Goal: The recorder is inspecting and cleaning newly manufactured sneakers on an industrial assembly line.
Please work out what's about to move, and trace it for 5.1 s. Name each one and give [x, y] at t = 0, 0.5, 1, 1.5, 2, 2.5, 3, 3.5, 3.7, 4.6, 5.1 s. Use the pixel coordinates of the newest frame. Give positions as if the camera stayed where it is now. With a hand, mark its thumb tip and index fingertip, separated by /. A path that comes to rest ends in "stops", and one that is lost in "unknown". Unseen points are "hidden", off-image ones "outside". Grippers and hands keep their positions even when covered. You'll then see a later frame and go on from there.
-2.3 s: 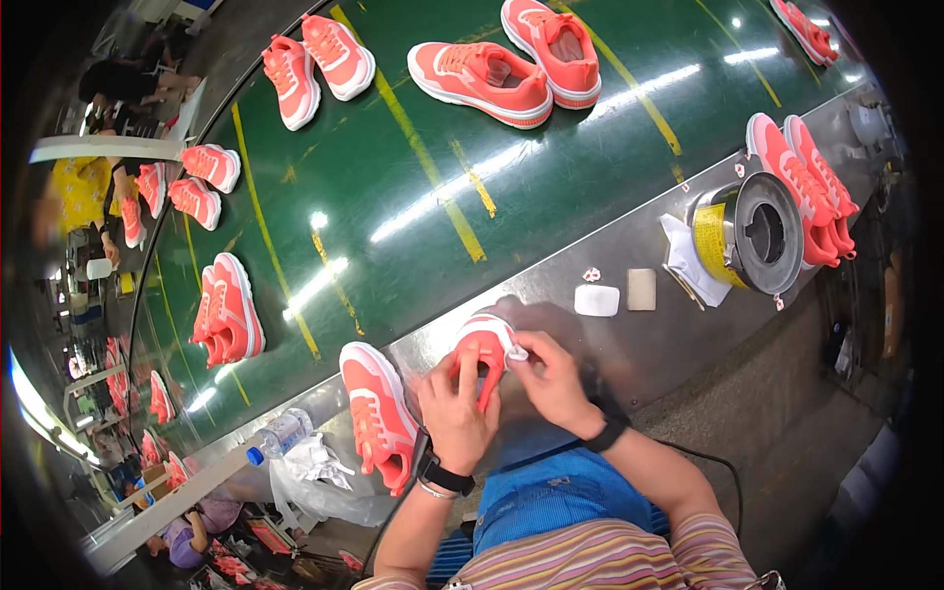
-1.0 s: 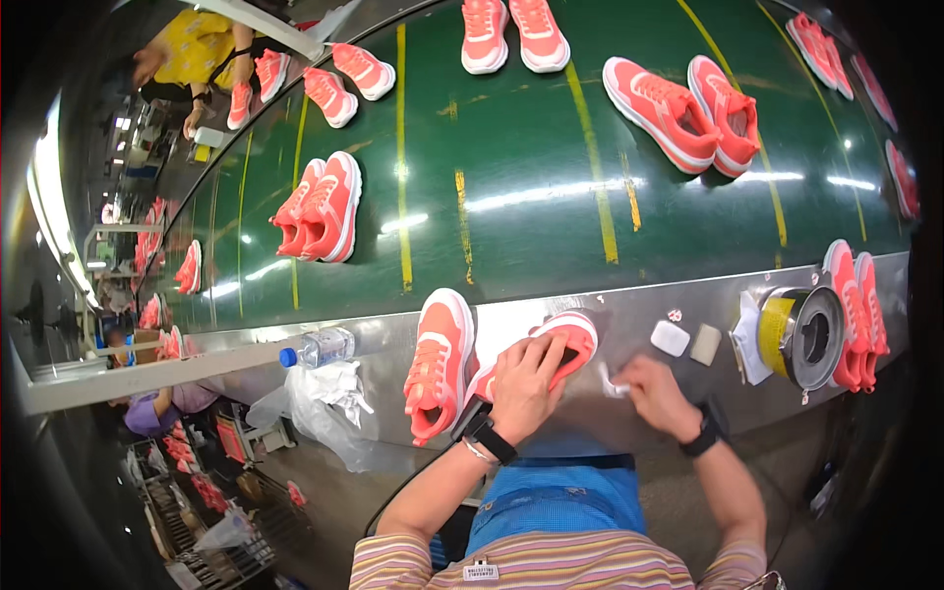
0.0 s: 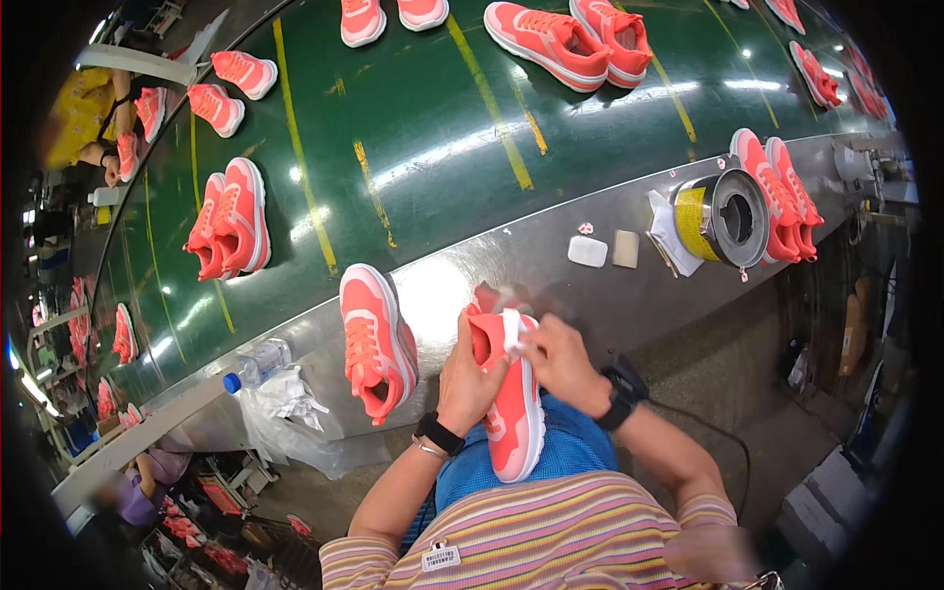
coral sneaker with white sole: [510, 391] [523, 391] [527, 390] [524, 391] [517, 389] [516, 347] [478, 337] [464, 322] stops
small white cleaning cloth: [513, 332] [525, 329] [514, 312] [530, 332] [553, 284] [636, 354] [577, 351] [536, 335] [535, 329] [512, 320] [530, 339]
left hand: [507, 360]/[464, 311] [521, 366]/[477, 314] [526, 366]/[484, 313] [519, 370]/[476, 319] [516, 375]/[470, 322] [515, 387]/[523, 344] [488, 394]/[527, 377] [495, 375]/[523, 350] stops
right hand: [526, 340]/[519, 334] [542, 338]/[530, 333] [533, 316]/[527, 315] [545, 346]/[537, 341] [557, 300]/[553, 287] [629, 358]/[626, 347] [579, 355]/[575, 340] [538, 340]/[535, 332] [539, 339]/[536, 335] [522, 323]/[519, 321] [534, 340]/[534, 336]

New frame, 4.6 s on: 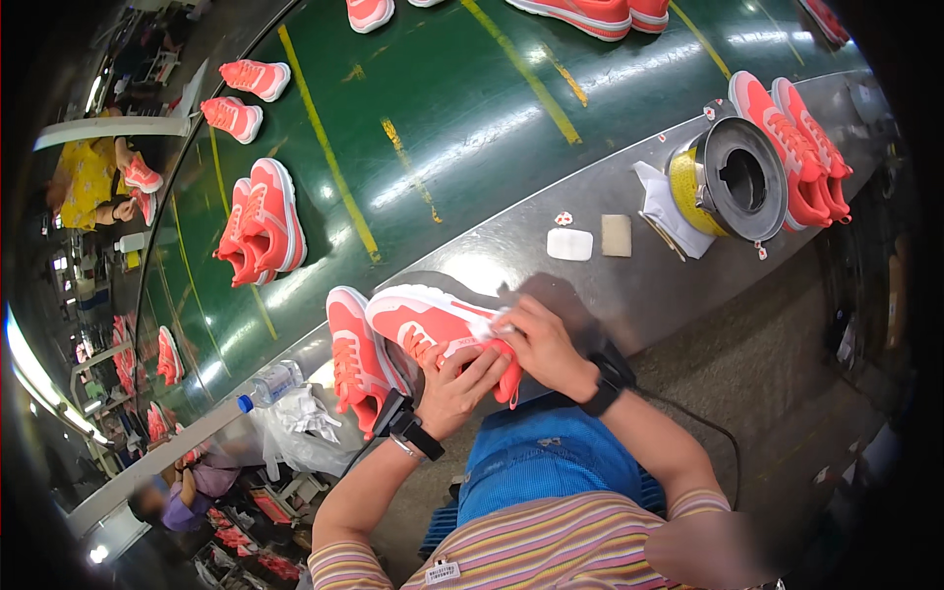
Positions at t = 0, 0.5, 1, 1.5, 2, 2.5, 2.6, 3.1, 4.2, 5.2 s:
coral sneaker with white sole: [443, 333] [444, 332] [446, 328] [442, 337] [437, 336] [446, 331] [439, 331] [437, 328] [407, 333] [398, 326]
coral sneaker with white sole: [361, 358] [361, 358] [361, 358] [361, 358] [361, 358] [361, 358] [361, 358] [361, 358] [378, 347] [376, 341]
small white cleaning cloth: [487, 326] [511, 345] [512, 345] [454, 319] [472, 339] [521, 398] [528, 411] [533, 336] [494, 335] [494, 335]
left hand: [480, 382]/[504, 357] [480, 384]/[504, 358] [490, 384]/[508, 358] [490, 389]/[509, 364] [485, 390]/[502, 365] [469, 376]/[499, 351] [466, 369]/[497, 344] [461, 357]/[492, 329] [373, 394]/[375, 385] [357, 366]/[373, 356]
right hand: [507, 328]/[503, 326] [523, 344]/[522, 340] [524, 348]/[521, 343] [464, 311]/[454, 313] [494, 343]/[487, 341] [529, 383]/[526, 380] [537, 390]/[534, 387] [540, 340]/[541, 329] [463, 405]/[443, 384] [422, 390]/[391, 370]

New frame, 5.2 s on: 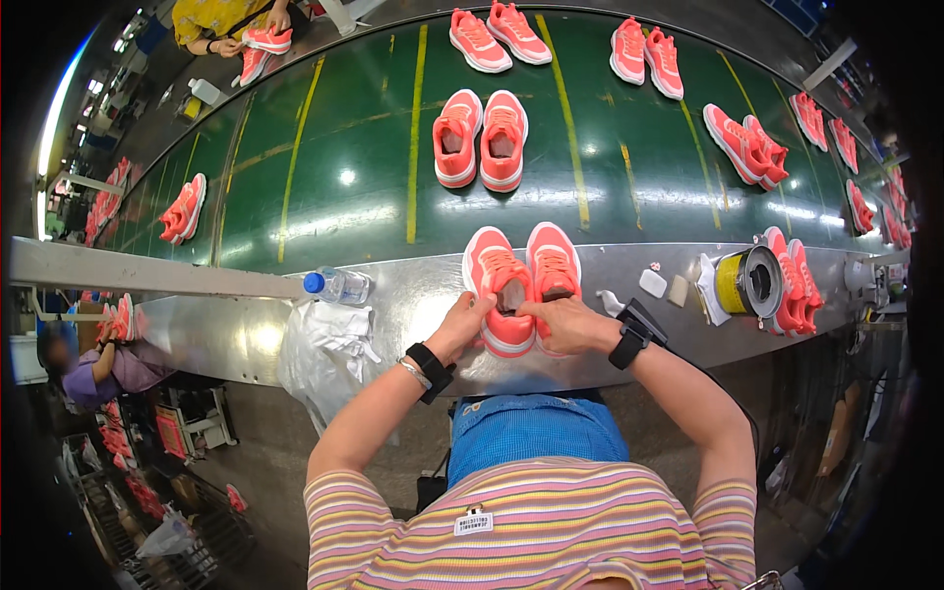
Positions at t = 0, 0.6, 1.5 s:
coral sneaker with white sole: [555, 277] [570, 268] [854, 307]
coral sneaker with white sole: [499, 289] [520, 290] [843, 272]
left hand: [491, 296]/[488, 301] [501, 322]/[498, 308] [688, 186]/[696, 172]
right hand: [546, 336]/[519, 312] [548, 353]/[547, 318] [837, 309]/[845, 291]

